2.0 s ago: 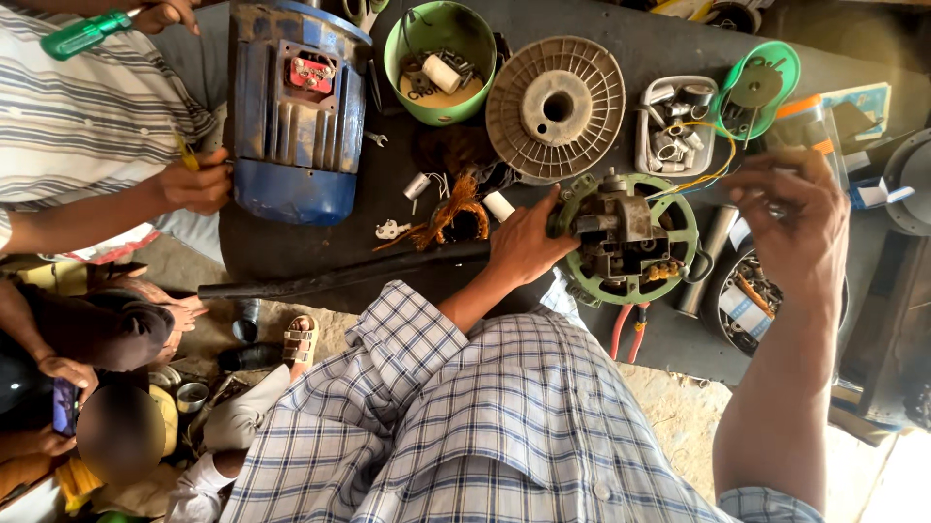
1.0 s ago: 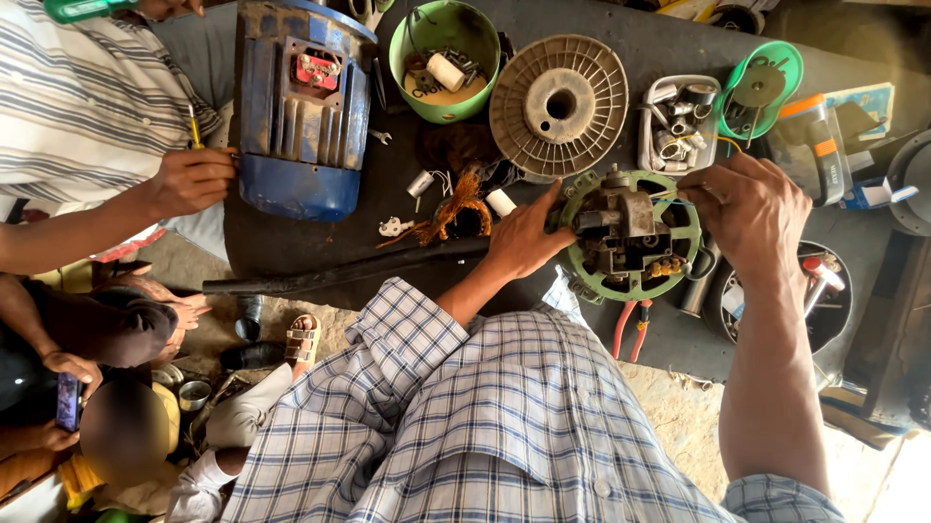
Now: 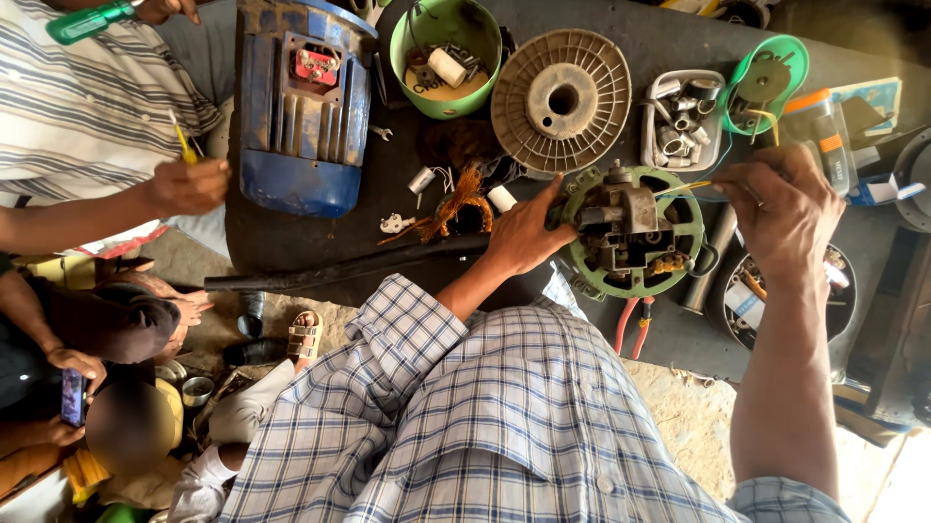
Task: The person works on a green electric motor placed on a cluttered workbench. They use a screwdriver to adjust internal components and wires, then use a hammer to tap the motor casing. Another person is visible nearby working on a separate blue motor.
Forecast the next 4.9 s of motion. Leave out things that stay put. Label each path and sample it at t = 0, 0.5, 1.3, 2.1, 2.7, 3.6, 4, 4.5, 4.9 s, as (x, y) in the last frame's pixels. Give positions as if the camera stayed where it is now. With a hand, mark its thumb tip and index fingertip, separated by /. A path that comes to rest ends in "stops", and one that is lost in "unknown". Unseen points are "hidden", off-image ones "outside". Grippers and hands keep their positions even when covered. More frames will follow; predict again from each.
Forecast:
green electric motor: (634, 232) (631, 231) (621, 232) (609, 244) (609, 233) (604, 252) (613, 250) (617, 249) (608, 250)
left hand: (568, 238)/(550, 177) (574, 240)/(550, 177) (562, 242)/(544, 177) (558, 245)/(550, 177) (561, 241)/(555, 175) (546, 260)/(544, 185) (540, 258)/(537, 190) (511, 275)/(523, 192) (493, 258)/(520, 187)
right hand: (718, 185)/(722, 181) (713, 185)/(714, 181) (663, 166)/(662, 158) (653, 203)/(647, 181) (649, 196)/(635, 185) (678, 180)/(658, 169) (794, 223)/(789, 203) (636, 318)/(646, 297) (692, 290)/(642, 249)

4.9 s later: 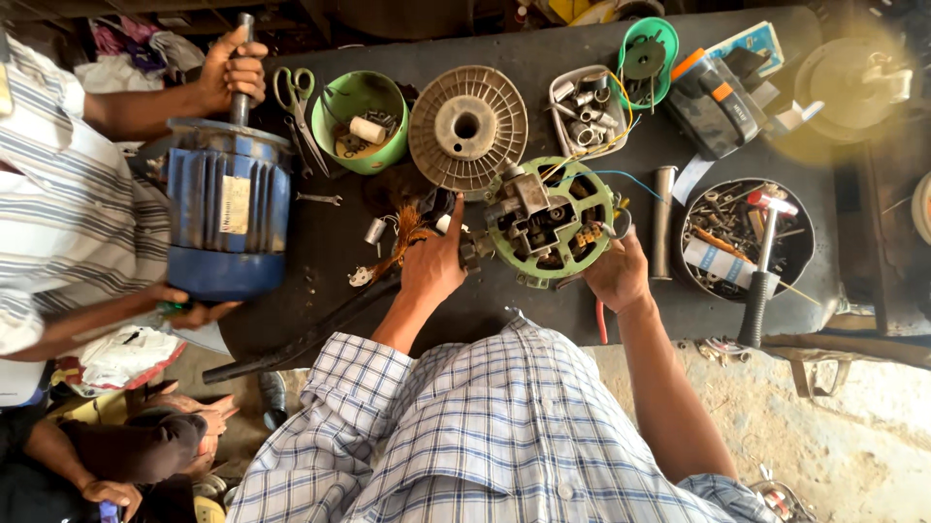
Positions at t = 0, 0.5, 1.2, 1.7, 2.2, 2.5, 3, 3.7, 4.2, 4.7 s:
green electric motor: (550, 221) (552, 215) (596, 240) (572, 255) (559, 264) (559, 265) (559, 260) stops
black rubber hose: (327, 324) (327, 324) (397, 378) (411, 384) (421, 355) hidden hidden hidden hidden hidden
blue-grey plastic spool: hidden hidden (625, 300) (625, 300) (625, 300) (604, 322) (622, 330) (728, 243) stops
red-headed mallet with black grip: (762, 267) (762, 267) (762, 267) (762, 267) (762, 267) (762, 267) (762, 267) (762, 267) (762, 267) (784, 277)
left hand: (457, 264)/(455, 193) (466, 275)/(457, 201) (528, 296)/(505, 235) (512, 308)/(495, 253) (505, 312)/(489, 259) (506, 314)/(487, 259) (505, 310)/(492, 253) (508, 306)/(496, 251) (506, 306)/(494, 250) (514, 304)/(489, 242)
right hand: (631, 228)/(582, 212) (614, 214)/(586, 203) (662, 221)/(634, 221) (613, 218)/(606, 238) (637, 326)/(638, 300) (609, 365)/(630, 338) (620, 361)/(633, 344) (601, 325)/(613, 306) (586, 311)/(572, 313) (748, 312)/(770, 294)

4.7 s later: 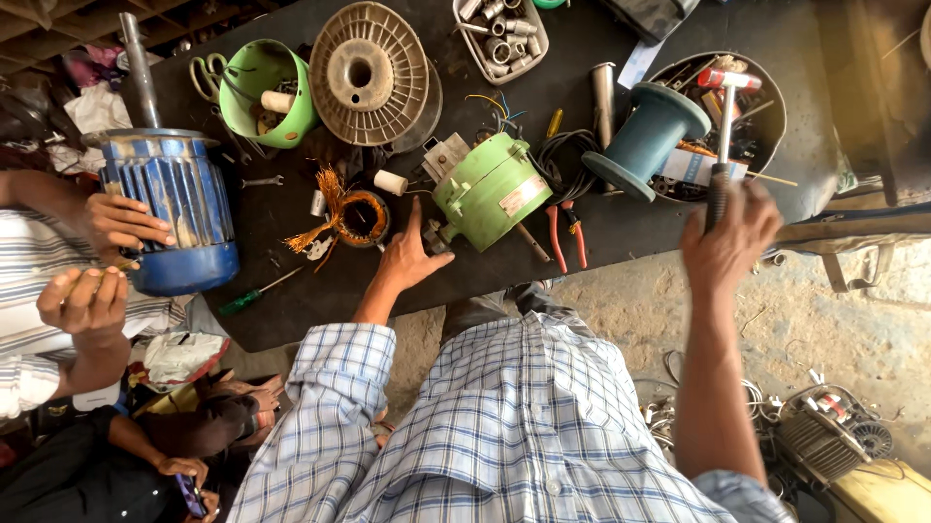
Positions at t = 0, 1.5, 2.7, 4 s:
green electric motor: (490, 190) (488, 194) (504, 172) (533, 158)
black rubber hose: hidden hidden (395, 303) (433, 279)
red-headed mallet with black grip: (722, 157) (608, 255) hidden hidden
left hand: (448, 255)/(411, 197) (531, 227)/(529, 152) (392, 344)/(368, 324) (376, 347)/(380, 351)
right hand: (706, 208)/(725, 180) (603, 294)/(618, 273) (527, 222)/(527, 200) (525, 239)/(531, 228)

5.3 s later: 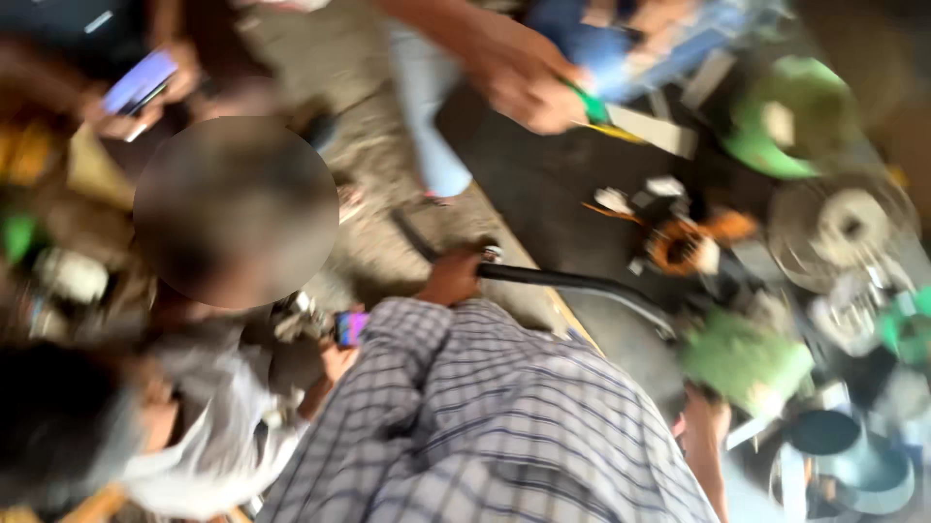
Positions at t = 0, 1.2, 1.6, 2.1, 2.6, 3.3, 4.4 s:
green electric motor: (742, 357) (785, 372) stops
black rubber hose: (560, 280) (535, 238) (538, 234) (548, 237) (547, 236) (541, 237) (536, 242)
left hand: (479, 275)/(481, 258) (464, 225)/(463, 205) (457, 219)/(453, 202) stops
right hand: (660, 343)/(681, 336) (556, 389)/(556, 383) (544, 381)/(544, 376) (539, 376)/(540, 371) (538, 370)/(538, 364) (542, 368)/(542, 364) (547, 368)/(548, 362)

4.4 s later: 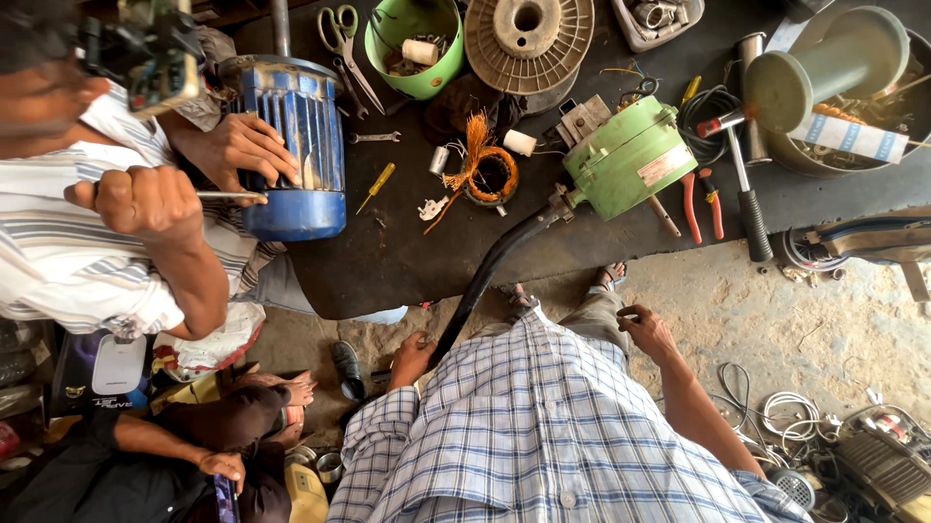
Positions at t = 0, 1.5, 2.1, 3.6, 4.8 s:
green electric motor: (627, 157) (627, 157) (627, 157) (627, 157) (699, 116)
black rubber hose: (479, 280) (478, 280) (489, 254) stops
heavy steel-headed hammer: hidden hidden hidden (442, 342) (606, 238)
left hand: (437, 338)/(428, 329) (438, 333)/(427, 325) (380, 357)/(371, 362) (452, 434)/(435, 416) (705, 122)/(724, 60)
right hand: (615, 316)/(616, 308) (613, 307)/(614, 301) (620, 293)/(618, 283) (508, 312)/(498, 292) (632, 215)/(620, 224)

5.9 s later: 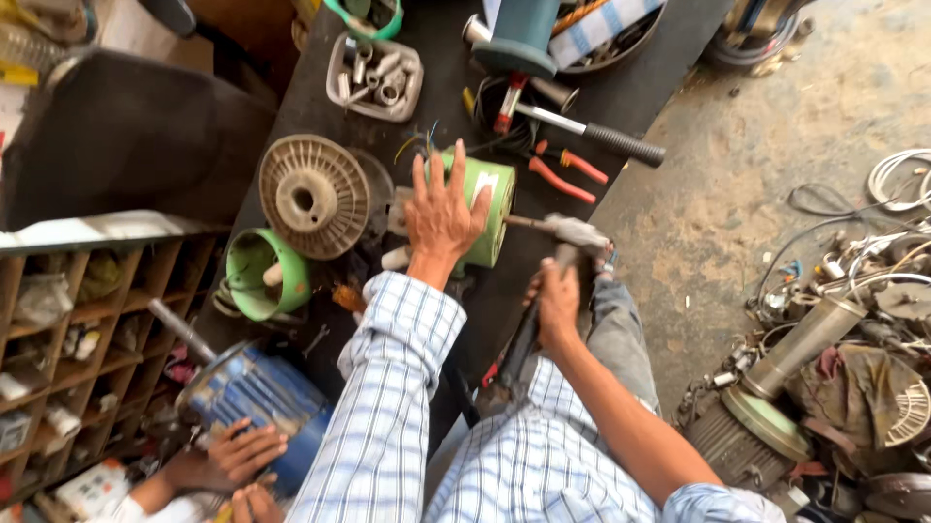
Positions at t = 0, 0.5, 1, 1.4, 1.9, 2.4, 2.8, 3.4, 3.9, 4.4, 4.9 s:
heavy steel-headed hammer: (550, 291) (525, 307) (526, 311) (553, 288) (526, 295) (537, 318) (522, 326) (521, 334) (532, 336) (562, 327) (561, 232)
right hand: (545, 263)/(547, 269) (533, 273)/(533, 281) (520, 277)/(521, 282) (558, 261)/(554, 267) (533, 260)/(534, 269) (541, 281)/(539, 291) (525, 290)/(522, 300) (523, 298)/(517, 301) (543, 296)/(538, 303) (574, 284)/(567, 292) (574, 190)/(568, 196)

